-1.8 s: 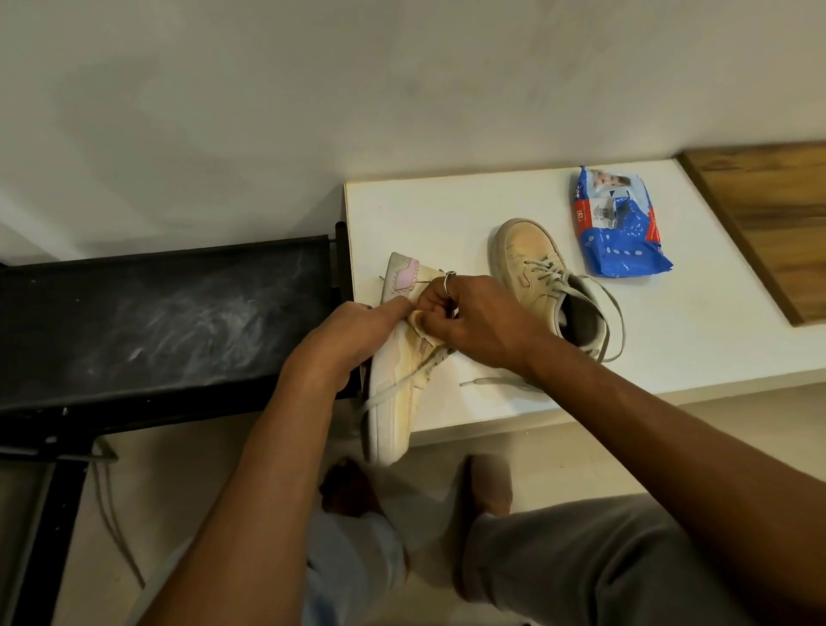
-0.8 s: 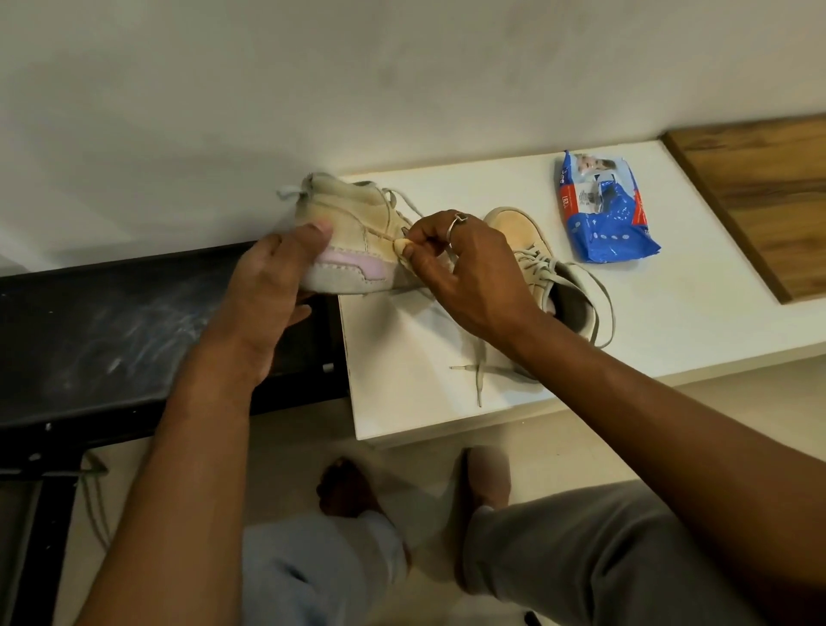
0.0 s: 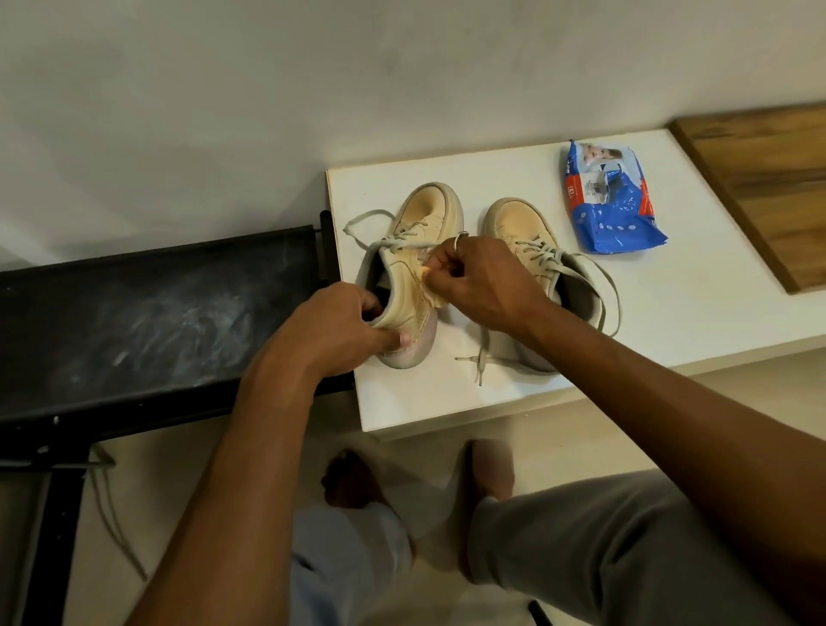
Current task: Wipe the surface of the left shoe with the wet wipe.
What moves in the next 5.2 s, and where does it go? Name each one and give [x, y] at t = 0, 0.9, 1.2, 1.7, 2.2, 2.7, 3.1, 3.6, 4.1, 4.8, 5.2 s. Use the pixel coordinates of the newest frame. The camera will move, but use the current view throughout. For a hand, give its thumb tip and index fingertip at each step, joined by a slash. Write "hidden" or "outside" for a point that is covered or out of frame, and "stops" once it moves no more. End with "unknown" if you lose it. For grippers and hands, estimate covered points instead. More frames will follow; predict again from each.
beige lace-up sneaker: [413, 271] [419, 278] [421, 278] [423, 279] [421, 279] [420, 278] [418, 278] [427, 298] stops
crumpled stained wet wipe: [427, 279] [435, 259] [437, 262] [440, 267] [433, 284] [433, 281] [436, 266] [448, 264] [459, 261] hidden hidden
left hand: [410, 336]/[393, 330] [416, 343]/[396, 338] [420, 343]/[396, 338] [424, 340]/[398, 335] [425, 338]/[397, 335] [428, 336]/[399, 334] [473, 340]/[425, 341] [460, 256]/[424, 293] [451, 263]/[402, 264] [458, 277]/[398, 261] [454, 276]/[395, 262]
right hand: [427, 273]/[430, 284] [432, 240]/[433, 251] [430, 248]/[432, 257] [443, 248]/[447, 260] [429, 270]/[438, 287] [432, 264]/[441, 282] [441, 262]/[445, 274] [452, 265]/[447, 273] [458, 247]/[456, 252] [404, 245]/[413, 244] [410, 244]/[419, 241]

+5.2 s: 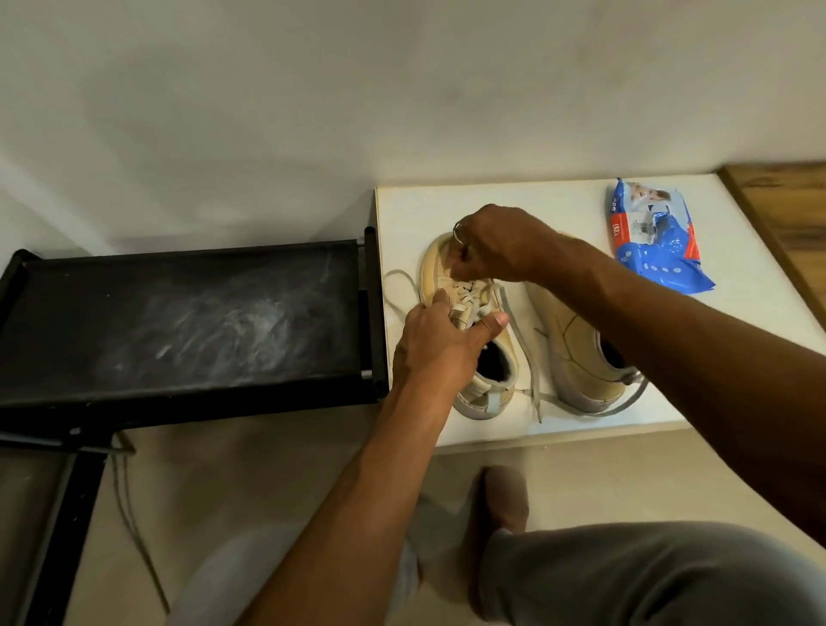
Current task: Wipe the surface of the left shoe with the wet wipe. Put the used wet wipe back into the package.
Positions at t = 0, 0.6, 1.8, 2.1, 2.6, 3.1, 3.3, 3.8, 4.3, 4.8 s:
beige lace-up sneaker: [471, 320] [471, 320] [470, 323] [472, 322] [478, 325] [487, 325] [493, 324] [515, 324] stops
crumpled stained wet wipe: hidden hidden hidden hidden [507, 258] [598, 227] [641, 226] [674, 232] hidden hidden
blue wet wipes package: [656, 238] [656, 238] [656, 238] [656, 238] [656, 238] [656, 238] [656, 238] [649, 240] [636, 236] [635, 236]
left hand: [502, 306]/[440, 285] [503, 308]/[440, 286] [501, 313]/[452, 299] [505, 314]/[445, 293] [503, 298]/[484, 283] [504, 299]/[492, 284] [508, 300]/[496, 287] [527, 302]/[520, 289] stops
right hand: [457, 269]/[464, 267] [454, 266]/[460, 268] [459, 268]/[466, 261] [460, 245]/[465, 244] [510, 247]/[502, 246] [605, 222]/[600, 215] [642, 230]/[643, 218] [677, 227]/[684, 233] [657, 237]/[651, 229] [651, 237]/[642, 224]

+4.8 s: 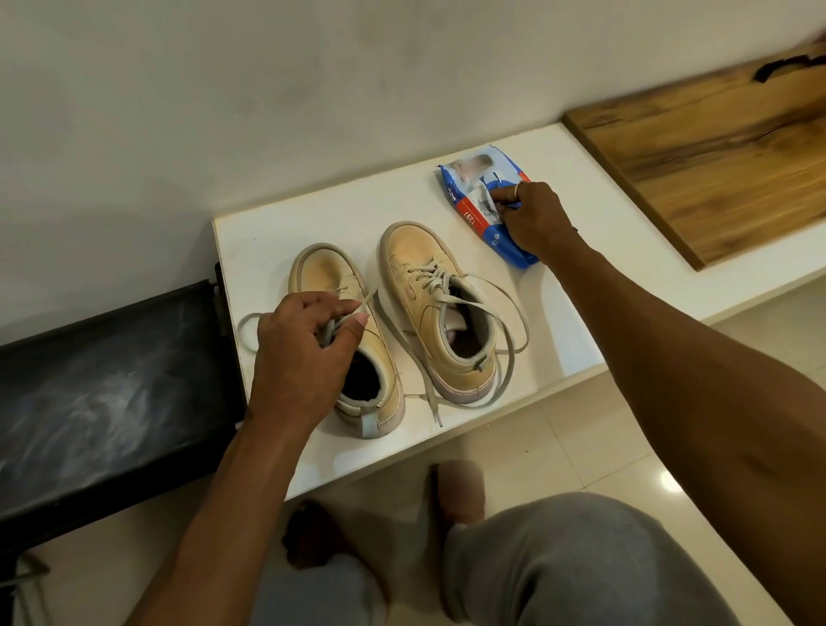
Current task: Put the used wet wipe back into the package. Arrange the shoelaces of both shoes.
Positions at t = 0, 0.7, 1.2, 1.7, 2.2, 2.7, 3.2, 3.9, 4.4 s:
beige lace-up sneaker: [350, 338] [347, 339] [341, 342] [339, 344] [338, 347] [333, 344] [329, 349] stops
left hand: [358, 310]/[354, 299] [357, 310]/[352, 296] [355, 319]/[328, 292] [346, 321]/[320, 299] [339, 337]/[319, 307] [295, 350]/[313, 324] [305, 319]/[308, 306] [306, 319]/[308, 298] [297, 318]/[310, 294]
right hand: [500, 202]/[492, 190] [496, 187]/[491, 175] [436, 237]/[428, 227] [416, 287]/[395, 271] [341, 338]/[343, 312] [366, 322]/[358, 318] [338, 339]/[327, 313] [342, 366]/[350, 326] [344, 325]/[343, 314]

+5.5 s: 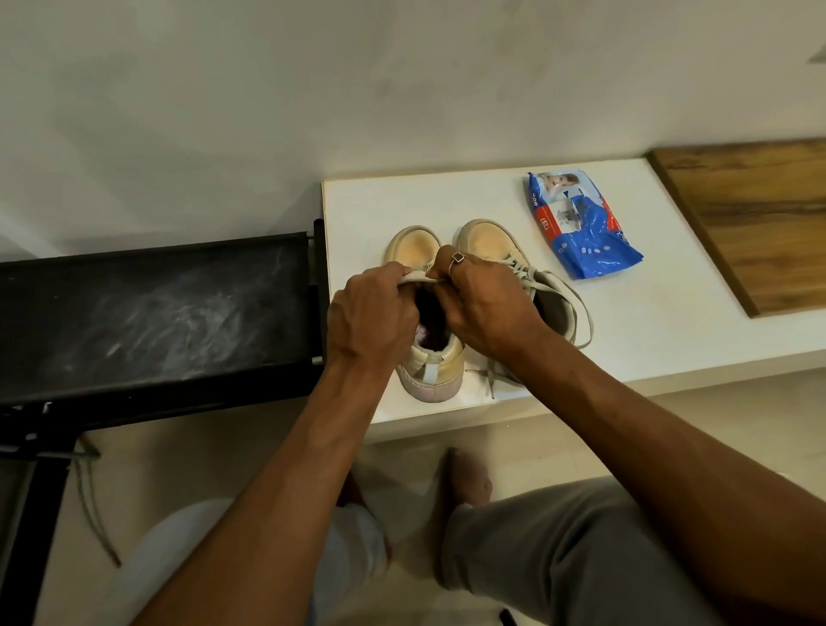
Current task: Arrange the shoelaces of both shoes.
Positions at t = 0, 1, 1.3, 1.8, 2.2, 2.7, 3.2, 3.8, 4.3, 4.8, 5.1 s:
left hand: [409, 273]/[405, 273] [406, 271]/[393, 281] [424, 269]/[390, 285] [393, 214]/[384, 270] [360, 181]/[380, 232] [327, 176]/[358, 222] [359, 240]/[385, 193] [383, 229]/[400, 204] [385, 218]/[382, 191] [394, 216]/[411, 194] [426, 278]/[453, 268]
right hand: [430, 278]/[437, 275] [429, 277]/[444, 280] [417, 279]/[440, 277] [433, 244]/[457, 280] [442, 191]/[411, 157] [473, 278]/[441, 254] [466, 269]/[425, 253] [406, 218]/[405, 129] [365, 238]/[359, 196] [415, 245]/[404, 239] [441, 222]/[424, 229]

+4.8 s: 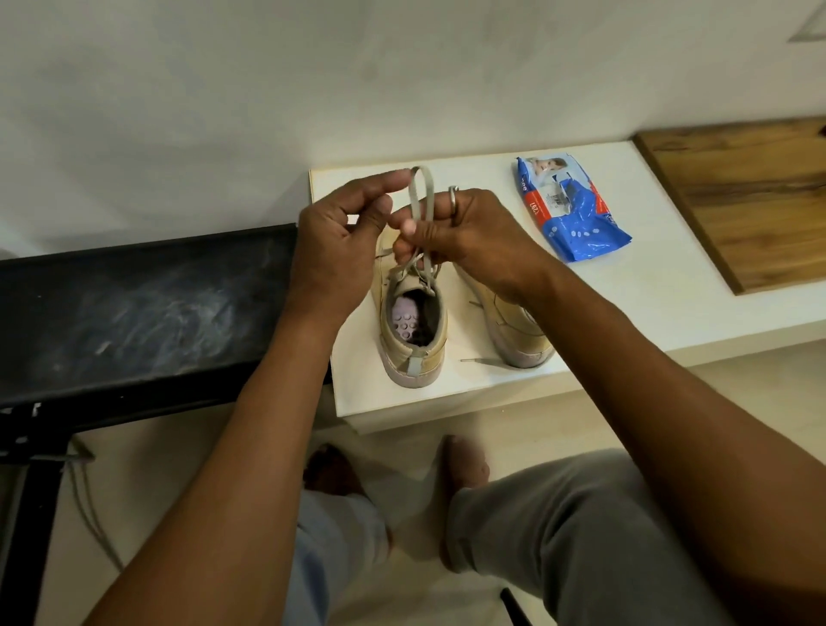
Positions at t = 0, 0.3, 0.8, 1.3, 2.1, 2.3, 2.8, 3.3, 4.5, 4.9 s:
left hand: [385, 200]/[401, 177] [418, 263]/[445, 252] [419, 254]/[402, 273] [413, 227]/[404, 272] [414, 214]/[401, 255] [410, 212]/[401, 250] [413, 216]/[402, 253] [364, 263]/[350, 290] [407, 260]/[408, 227] [403, 259]/[389, 247]
right hand: [406, 229]/[396, 224] [432, 205]/[415, 212] [431, 209]/[428, 198] [422, 256]/[404, 261] [406, 248]/[421, 259] [415, 233]/[421, 239] [415, 239]/[427, 257] [456, 260]/[469, 273] [414, 239]/[414, 240] [418, 262]/[405, 262]

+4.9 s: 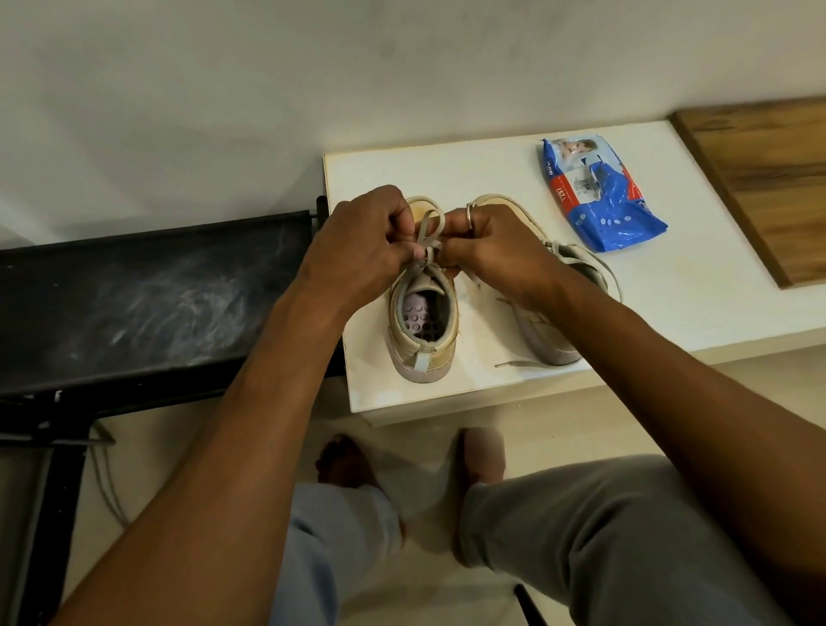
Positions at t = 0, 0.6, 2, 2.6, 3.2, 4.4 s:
beige lace-up sneaker: [422, 289] [421, 290] [422, 289] [428, 282] [427, 281] [422, 259]
beige lace-up sneaker: [539, 278] [539, 278] [539, 278] [539, 278] [539, 278] [564, 280]
left hand: [422, 249]/[407, 235] [432, 244]/[435, 232] [420, 220]/[403, 257] [413, 209]/[400, 251] [398, 239]/[386, 274] [573, 259]/[540, 246]
right hand: [438, 251]/[423, 252] [423, 228]/[440, 217] [426, 261]/[419, 220] [441, 216]/[454, 227] [464, 254]/[478, 270] [579, 250]/[562, 230]

